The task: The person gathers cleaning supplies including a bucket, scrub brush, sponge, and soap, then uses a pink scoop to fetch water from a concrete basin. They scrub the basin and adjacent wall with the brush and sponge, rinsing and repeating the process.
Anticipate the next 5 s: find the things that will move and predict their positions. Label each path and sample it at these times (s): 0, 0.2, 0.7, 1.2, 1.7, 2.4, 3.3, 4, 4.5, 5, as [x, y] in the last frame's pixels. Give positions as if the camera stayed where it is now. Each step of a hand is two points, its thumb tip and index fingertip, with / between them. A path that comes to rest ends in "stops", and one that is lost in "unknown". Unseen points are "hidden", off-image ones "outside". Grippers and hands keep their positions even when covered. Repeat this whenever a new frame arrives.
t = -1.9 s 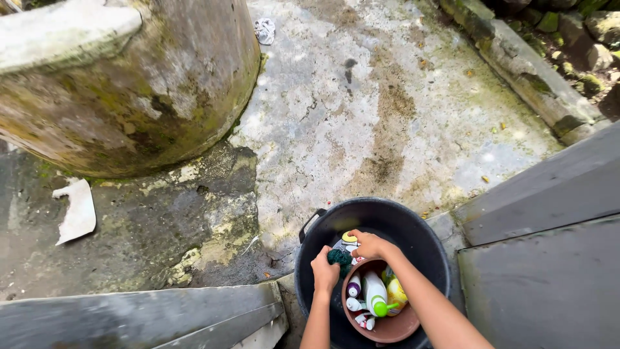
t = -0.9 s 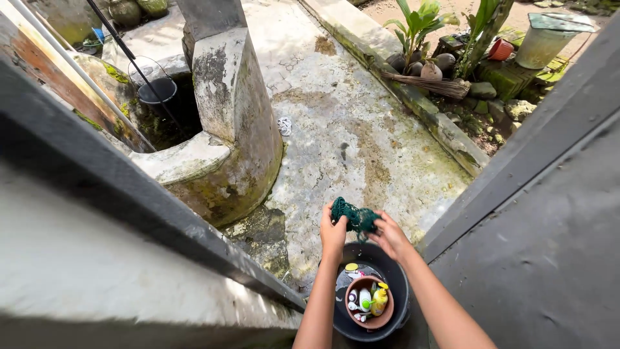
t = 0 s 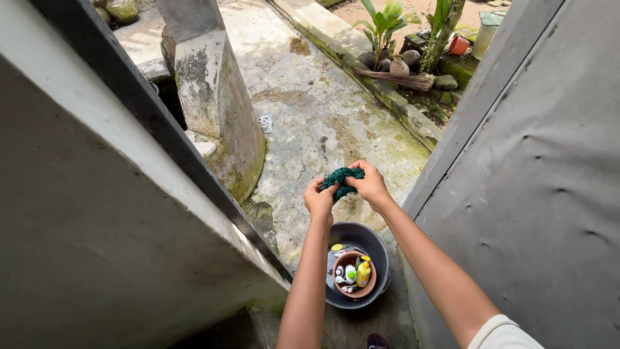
dark green mesh scrubber: [342, 180] [345, 182] [333, 198] [293, 306] outside hidden hidden outside outside outside
left hand: [338, 182]/[330, 178] [340, 179]/[333, 182] [328, 203]/[319, 191] [285, 326]/[267, 321] outside unknown
right hand: [345, 180]/[349, 170] [350, 177]/[352, 169] [338, 195]/[342, 186] [300, 303]/[297, 283] outside unknown

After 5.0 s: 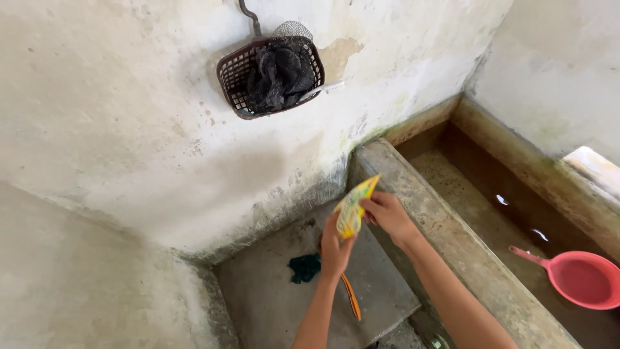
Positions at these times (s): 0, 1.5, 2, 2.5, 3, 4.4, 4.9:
yellow soap pouch: [355, 207] [376, 195] [391, 203] [394, 199] [377, 186] [268, 257] [298, 246]
left hand: [358, 229]/[340, 208] [355, 200]/[355, 196] [381, 208]/[379, 206] [385, 208]/[382, 206] [376, 199]/[371, 194] [255, 271]/[251, 269] [278, 244]/[278, 243]
right hand: [361, 202]/[361, 214] [399, 187]/[400, 193] [414, 193]/[417, 197] [418, 189]/[421, 200] [401, 174]/[403, 185] [288, 248]/[295, 258] [310, 241]/[314, 243]

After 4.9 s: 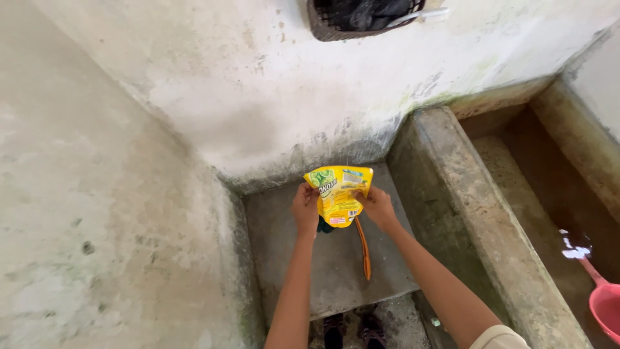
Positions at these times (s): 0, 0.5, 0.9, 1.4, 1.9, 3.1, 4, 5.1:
dark green mesh scrubber: [325, 226] [325, 226] [321, 217] [322, 219] [345, 217] [414, 239] [411, 243] [402, 240]
yellow soap pouch: [338, 194] [381, 181] [406, 209] [414, 235] [414, 234] [427, 247] [431, 252] [431, 252]
orange long-handled scrub brush: [363, 244] [363, 244] [363, 244] [363, 244] [363, 244] [363, 244] [374, 235] [390, 212]
left hand: [319, 188]/[318, 186] [336, 188]/[330, 184] [330, 213]/[328, 206] [326, 233]/[328, 214] [347, 221]/[344, 217] [406, 246]/[406, 236] [405, 247]/[406, 240] [362, 238]/[359, 229]
right hand: [351, 193]/[353, 196] [392, 186]/[393, 192] [415, 217]/[414, 220] [417, 250]/[423, 259] [359, 251]/[369, 245] [422, 267]/[429, 256] [383, 266]/[389, 258] [391, 228]/[394, 221]

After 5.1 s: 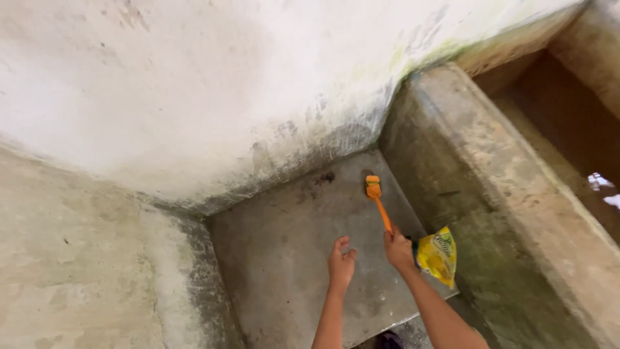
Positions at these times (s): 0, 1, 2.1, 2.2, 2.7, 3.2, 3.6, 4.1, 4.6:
orange long-handled scrub brush: [383, 212] [317, 242] [347, 215] [351, 211] [330, 228] [397, 212] [369, 198] [307, 234] [367, 213]
left hand: [353, 250]/[348, 238] [335, 256]/[334, 248] [356, 236]/[364, 236] [360, 243]/[360, 238] [354, 240]/[364, 240] [405, 238]/[408, 235] [385, 219]/[398, 223] [322, 252]/[341, 247] [365, 251]/[369, 247]
right hand: [387, 231]/[390, 220] [358, 250]/[361, 237] [358, 235]/[359, 221] [363, 233]/[363, 217] [364, 232]/[365, 222] [402, 226]/[404, 217] [381, 221]/[382, 209] [339, 241]/[344, 229] [367, 235]/[374, 225]

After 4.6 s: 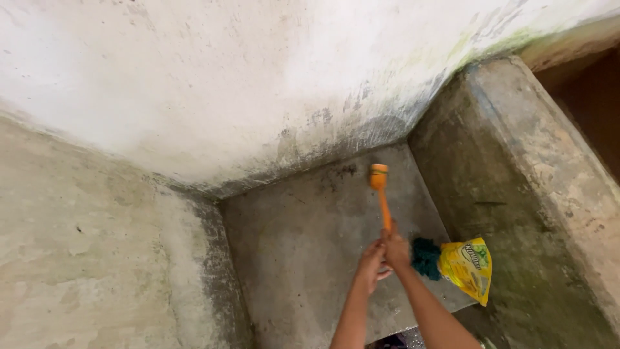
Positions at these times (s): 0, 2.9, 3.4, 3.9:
orange long-handled scrub brush: [384, 205] [245, 245] [257, 275] [255, 223]
right hand: [385, 229]/[392, 219] [257, 268]/[260, 270] [269, 284]/[268, 307] [269, 247]/[273, 242]

